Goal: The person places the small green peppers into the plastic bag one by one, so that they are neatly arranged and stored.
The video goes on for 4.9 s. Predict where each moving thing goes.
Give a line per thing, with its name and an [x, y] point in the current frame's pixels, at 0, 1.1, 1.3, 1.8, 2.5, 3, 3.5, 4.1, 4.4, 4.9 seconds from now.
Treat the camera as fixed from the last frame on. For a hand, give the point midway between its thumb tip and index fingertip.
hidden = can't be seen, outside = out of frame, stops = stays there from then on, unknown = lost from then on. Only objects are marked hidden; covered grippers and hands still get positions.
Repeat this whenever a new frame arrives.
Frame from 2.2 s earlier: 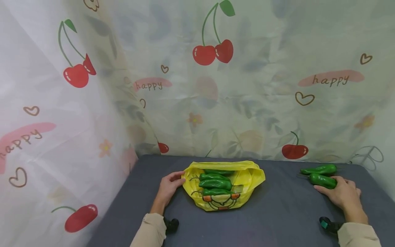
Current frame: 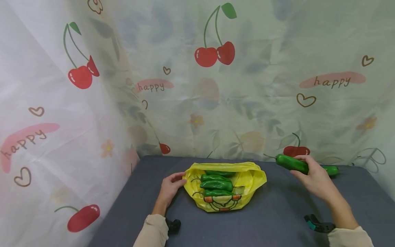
plump green pepper: [293, 164] [264, 163] [260, 163] [250, 165] [233, 167] [222, 170] [216, 172] [217, 181] stops
right hand: [288, 163] [262, 163] [258, 162] [246, 163] [231, 164] [220, 168] [215, 168] [215, 167] [214, 165] [219, 160]

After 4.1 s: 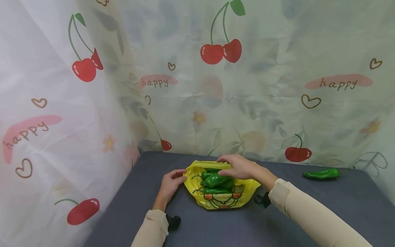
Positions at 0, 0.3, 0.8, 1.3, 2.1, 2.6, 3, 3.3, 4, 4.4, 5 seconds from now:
right hand: [217, 166] [216, 164] [221, 159] [235, 159] [252, 162] [266, 163] [274, 164] [279, 164] [287, 166] [296, 166] [305, 166]

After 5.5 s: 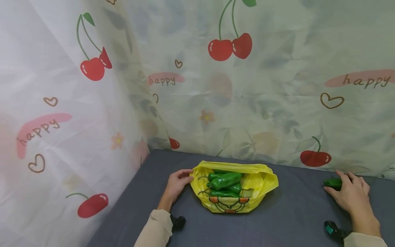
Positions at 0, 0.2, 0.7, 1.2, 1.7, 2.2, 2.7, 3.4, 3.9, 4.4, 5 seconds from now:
slender green pepper: [339, 184] [340, 184] [340, 186] [336, 183] [331, 176] [322, 174] [313, 177] [296, 176] [278, 173] [265, 166] [252, 162]
right hand: [326, 174] [329, 177] [328, 180] [321, 176] [317, 171] [310, 170] [304, 173] [290, 173] [276, 170] [265, 163] [254, 159]

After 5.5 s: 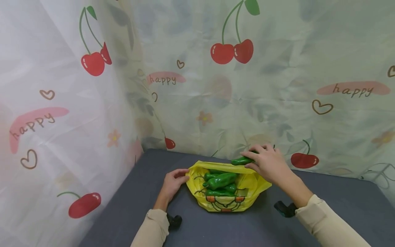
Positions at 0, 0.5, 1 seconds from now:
slender green pepper: [246, 161] [234, 163] [225, 170]
right hand: [242, 159] [230, 162] [223, 169]

